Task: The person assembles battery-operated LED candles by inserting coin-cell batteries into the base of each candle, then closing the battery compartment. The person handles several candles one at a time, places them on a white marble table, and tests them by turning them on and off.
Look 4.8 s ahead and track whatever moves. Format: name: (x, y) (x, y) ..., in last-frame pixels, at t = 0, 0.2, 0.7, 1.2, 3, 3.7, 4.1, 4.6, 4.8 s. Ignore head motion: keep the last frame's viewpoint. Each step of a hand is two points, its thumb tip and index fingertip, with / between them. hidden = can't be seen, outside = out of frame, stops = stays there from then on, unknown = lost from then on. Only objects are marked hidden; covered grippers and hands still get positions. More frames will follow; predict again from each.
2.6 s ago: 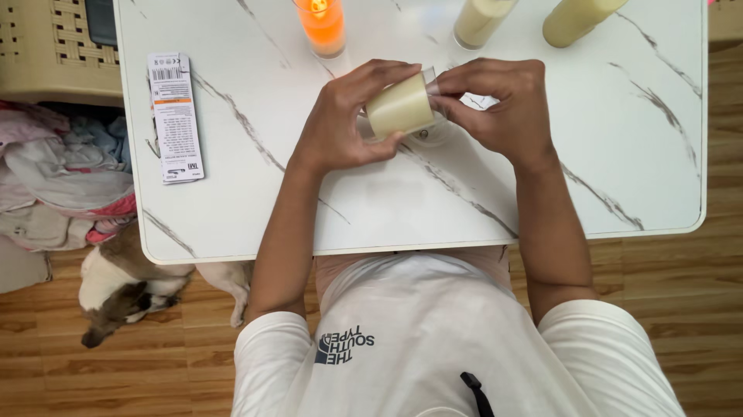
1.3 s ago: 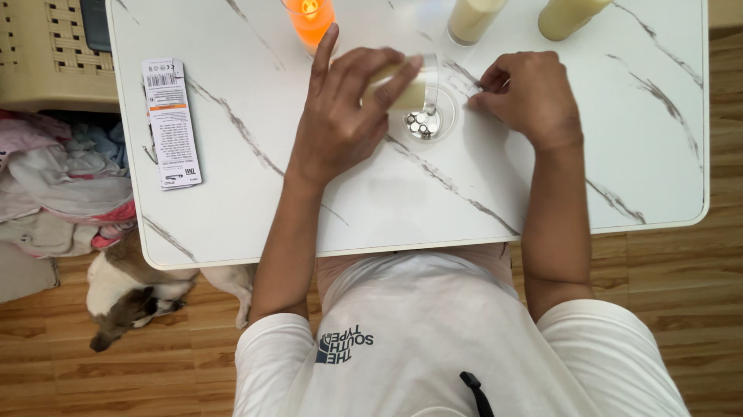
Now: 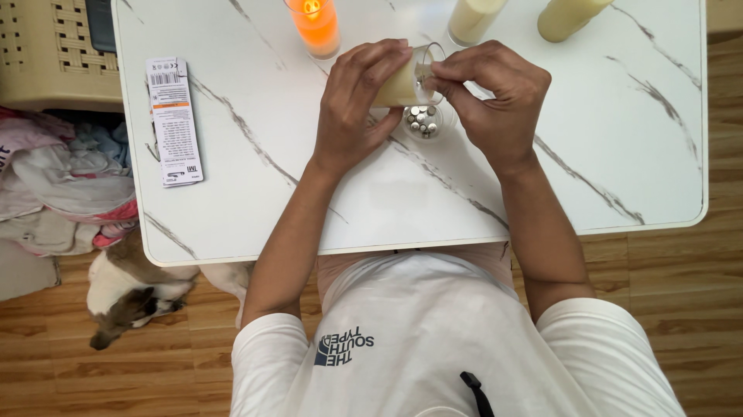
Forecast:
cream LED candle in glass: (398, 81) (397, 81) (398, 80) (396, 77) (391, 19) stops
cream LED candle in glass: (316, 24) (316, 24) (316, 24) (316, 24) (333, 26) (329, 55) (370, 72) (382, 86) (384, 87)
small clear plastic cup: (425, 118) (425, 118) (425, 118) (425, 118) (425, 118) (405, 118) stops
small white battery cover: hidden hidden hidden hidden hidden (312, 58) (380, 70) (394, 86) (397, 89)
bunch of silver coin-cell batteries: (421, 119) (421, 119) (421, 119) (421, 119) (421, 119) (404, 120) stops
left hand: (400, 103)/(405, 51) (400, 105)/(404, 51) (402, 103)/(405, 49) (407, 103)/(398, 45) (356, 46)/(295, 5) (351, 84)/(287, 26) (392, 97)/(366, 42) (404, 107)/(389, 61) (410, 110)/(391, 62)
right hand: (431, 76)/(437, 65) (433, 75)/(436, 67) (434, 78)/(432, 68) (448, 81)/(421, 74) (395, 21)/outside (412, 153)/(392, 93) (423, 95)/(430, 68) (414, 88)/(418, 82) (414, 91)/(416, 87)

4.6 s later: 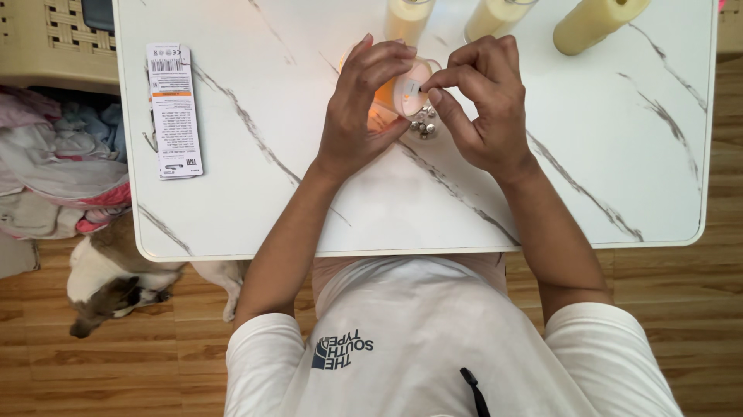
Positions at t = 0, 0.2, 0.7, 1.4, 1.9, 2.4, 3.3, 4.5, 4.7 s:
cream LED candle in glass: (396, 88) (397, 90) (401, 93) (398, 92) (396, 82) (395, 89) (397, 111) (387, 79) (395, 79)
small white battery cover: (409, 89) (411, 92) (417, 102) (417, 98) (483, 57) hidden hidden (479, 73) (458, 65)
left hand: (416, 111)/(407, 64) (421, 114)/(409, 65) (420, 111)/(418, 67) (419, 118)/(414, 57) (411, 116)/(400, 54) (405, 118)/(402, 58) (405, 134)/(425, 63) (405, 95)/(386, 41) (413, 96)/(392, 42)
right hand: (428, 93)/(433, 87) (427, 95)/(431, 92) (424, 101)/(429, 98) (427, 101)/(423, 96) (484, 64)/(488, 45) (456, 78)/(460, 70) (432, 103)/(427, 90) (477, 75)/(485, 58) (462, 71)/(470, 54)

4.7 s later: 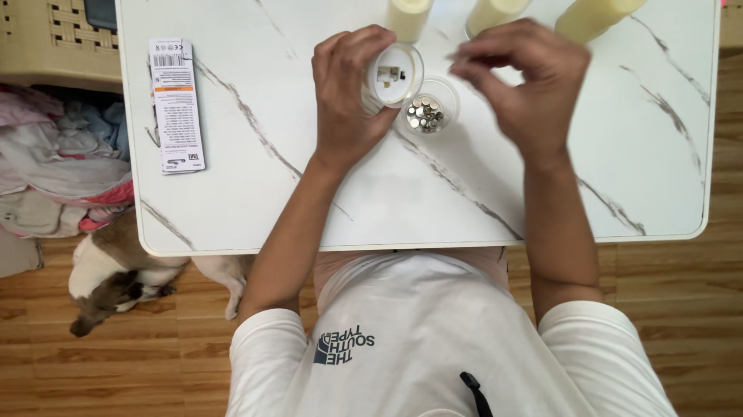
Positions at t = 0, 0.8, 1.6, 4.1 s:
cream LED candle in glass: (391, 75) (394, 80) (397, 81) (322, 24)
small white battery cover: (454, 60) (394, 80) (394, 82) hidden
left hand: (409, 92)/(388, 38) (404, 89)/(392, 45) (403, 91)/(392, 45) (322, 42)/(299, 16)
right hand: (457, 67)/(466, 50) (403, 86)/(399, 79) (403, 98)/(401, 92) unknown

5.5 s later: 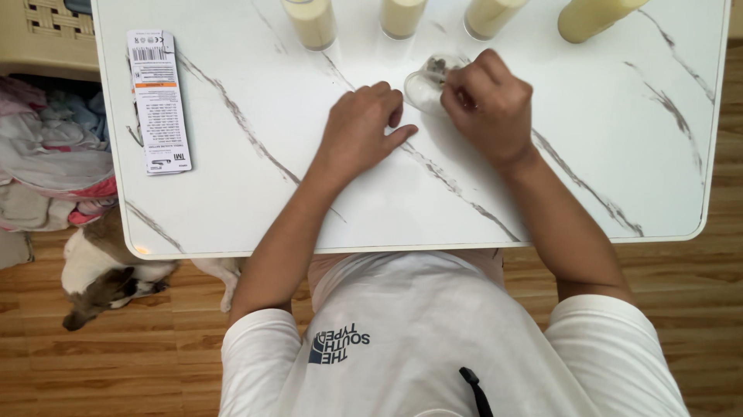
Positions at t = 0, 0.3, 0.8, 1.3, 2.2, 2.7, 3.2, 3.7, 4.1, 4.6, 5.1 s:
small clear plastic cup: (432, 83) (426, 82) (428, 79) (444, 67) (529, 71) stops
bunch of silver coin-cell batteries: (435, 71) (431, 75) (417, 107) stops
left hand: (411, 130)/(389, 125) (421, 128)/(405, 121) (420, 123)/(406, 115) (411, 130)/(391, 123) (394, 123)/(394, 113) (385, 87)/(378, 76) (386, 85)/(379, 74) (385, 82)/(377, 72) (384, 81)/(377, 71) (384, 82)/(377, 71) (389, 84)/(382, 74)
right hand: (447, 77)/(455, 79) (436, 85)/(441, 85) (435, 82)/(440, 86) (450, 74)/(451, 76) (458, 89)/(454, 77) (424, 103)/(420, 90) (420, 102)/(424, 91) (423, 103)/(423, 92) (401, 144)/(399, 133) (402, 136)/(405, 129) (517, 106)/(531, 82)

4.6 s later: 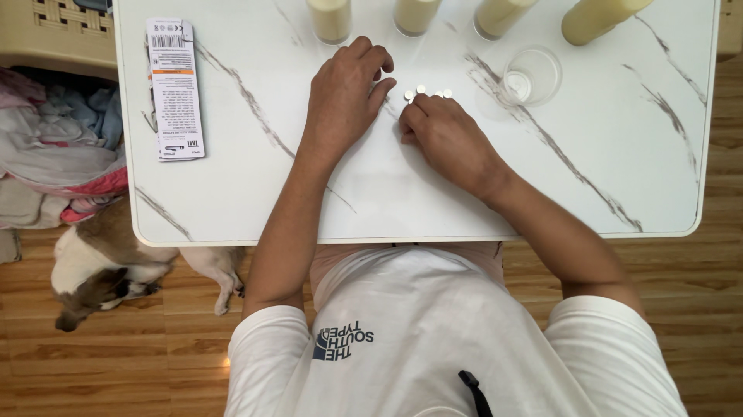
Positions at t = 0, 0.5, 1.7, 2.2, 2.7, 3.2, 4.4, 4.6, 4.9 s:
cream LED candle in glass: (330, 19) (330, 19) (332, 19) (408, 18) (407, 67) (405, 85) (388, 56) (389, 57) (383, 64)
small clear plastic cup: (529, 78) (531, 76) (202, 31) stops
left hand: (390, 83)/(384, 72) (395, 85)/(388, 75) (401, 82)/(395, 67) (396, 55)/outside (418, 94)/(415, 23) (405, 90)/(414, 46) (380, 76)/(396, 14) (386, 74)/(398, 13) (397, 80)/(385, 22)
right hand: (406, 136)/(410, 129) (519, 109)/(533, 86) (319, 12)/(344, 2) (411, 48)/outside (444, 72)/(450, 64) (421, 77)/(423, 74) (442, 96)/(440, 83) (440, 97)/(440, 85) (443, 94)/(446, 85)

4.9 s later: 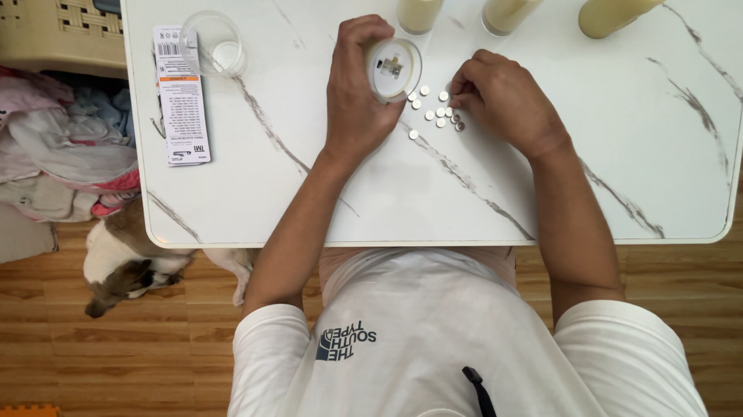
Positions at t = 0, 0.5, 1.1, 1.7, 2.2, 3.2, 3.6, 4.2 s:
cream LED candle in glass: (391, 68) (417, 85) (399, 62) (404, 64) (416, 78) (401, 57) (418, 80) (418, 76)
left hand: (406, 84)/(390, 28) (412, 106)/(435, 40) (403, 85)/(402, 16) (404, 87)/(405, 27) (416, 103)/(425, 42) (406, 84)/(399, 23) (422, 107)/(426, 45) (429, 108)/(428, 42)
right hand: (456, 96)/(460, 86) (435, 89)/(442, 83) (455, 73)/(456, 65) (449, 89)/(451, 82) (437, 81)/(431, 71) (430, 95)/(435, 85) (443, 75)/(449, 72) (450, 76)/(436, 74)

